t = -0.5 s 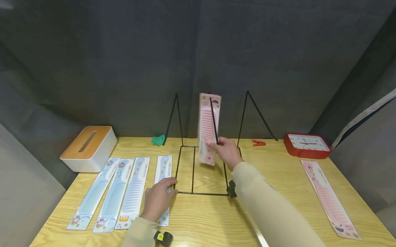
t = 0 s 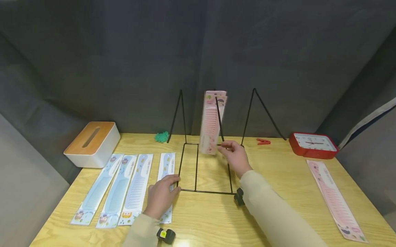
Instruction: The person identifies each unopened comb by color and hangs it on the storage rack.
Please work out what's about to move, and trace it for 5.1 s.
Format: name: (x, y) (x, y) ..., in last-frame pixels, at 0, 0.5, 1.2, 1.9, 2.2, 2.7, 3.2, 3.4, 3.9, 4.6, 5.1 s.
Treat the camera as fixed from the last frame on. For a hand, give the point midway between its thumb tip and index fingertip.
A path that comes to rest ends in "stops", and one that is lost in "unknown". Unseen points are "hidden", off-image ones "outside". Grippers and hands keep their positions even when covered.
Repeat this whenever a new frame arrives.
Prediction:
pink packaged comb: (335, 198) (335, 198) (335, 198) (335, 198) (271, 189) (275, 192) (273, 197) (274, 203) (260, 206) (235, 189) (224, 183)
right hand: (225, 145) (245, 151) (295, 163) (311, 172) (277, 178) (275, 185) (277, 195) (279, 200) (267, 206) (237, 190) (225, 180)

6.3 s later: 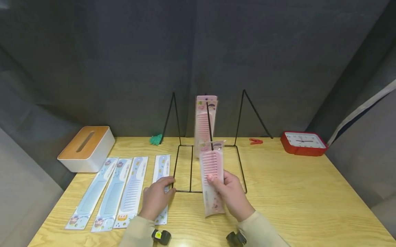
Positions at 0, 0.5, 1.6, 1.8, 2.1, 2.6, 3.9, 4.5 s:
pink packaged comb: (213, 178) (209, 163) (207, 134) (207, 131) (210, 130) (206, 127) stops
right hand: (213, 171) (210, 158) (209, 132) (210, 132) (215, 134) (219, 139) (242, 170) (241, 174)

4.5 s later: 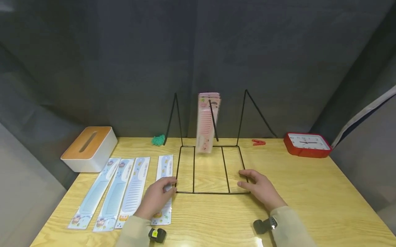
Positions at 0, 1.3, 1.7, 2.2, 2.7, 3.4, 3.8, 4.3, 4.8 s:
lavender-blue packaged comb: (165, 176) (165, 188) (165, 187) (165, 179) (166, 178) (148, 180) (147, 182) (158, 188) (164, 187)
left hand: (183, 182) (174, 180) (172, 179) (171, 177) (174, 176) (154, 183) (150, 183) (160, 184) (166, 183)
right hand: (243, 175) (243, 177) (243, 177) (243, 177) (249, 173) (250, 178) stops

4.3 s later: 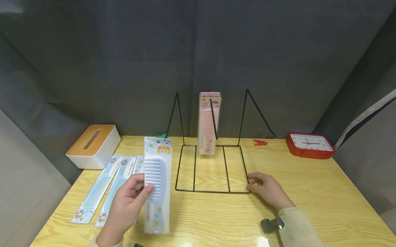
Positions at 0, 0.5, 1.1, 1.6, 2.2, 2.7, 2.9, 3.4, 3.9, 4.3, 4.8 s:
lavender-blue packaged comb: (158, 185) (164, 184) (164, 182) (169, 173) (171, 159) (175, 142) (177, 135) (179, 126) (181, 121) stops
lavender-blue packaged comb: (139, 169) (139, 169) (139, 169) (139, 169) (139, 169) (139, 169) (139, 169) (139, 169) (139, 169) (139, 169) (151, 189)
left hand: (160, 181) (166, 180) (166, 178) (167, 171) (170, 158) (175, 141) (177, 134) (179, 125) (169, 129) (156, 143) (158, 154)

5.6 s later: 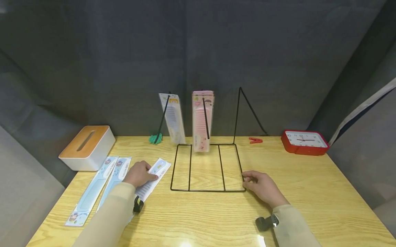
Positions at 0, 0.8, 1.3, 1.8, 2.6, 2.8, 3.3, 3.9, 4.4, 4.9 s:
lavender-blue packaged comb: (145, 188) (152, 180) (159, 189) (160, 190) (159, 203) (160, 202) (163, 199) (155, 189) (155, 181) (162, 173)
left hand: (161, 172) (149, 160) (159, 182) (169, 188) (171, 201) (172, 202) (173, 193) (157, 186) (157, 176) (165, 170)

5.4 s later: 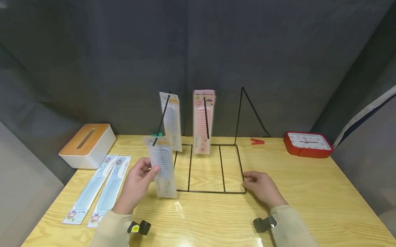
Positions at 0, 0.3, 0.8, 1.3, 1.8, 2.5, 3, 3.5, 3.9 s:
lavender-blue packaged comb: (163, 167) (163, 160) (168, 145) (171, 132) (171, 123) stops
left hand: (165, 164) (166, 157) (171, 142) (174, 130) (174, 124) (155, 139) (129, 151) (109, 169) (106, 176)

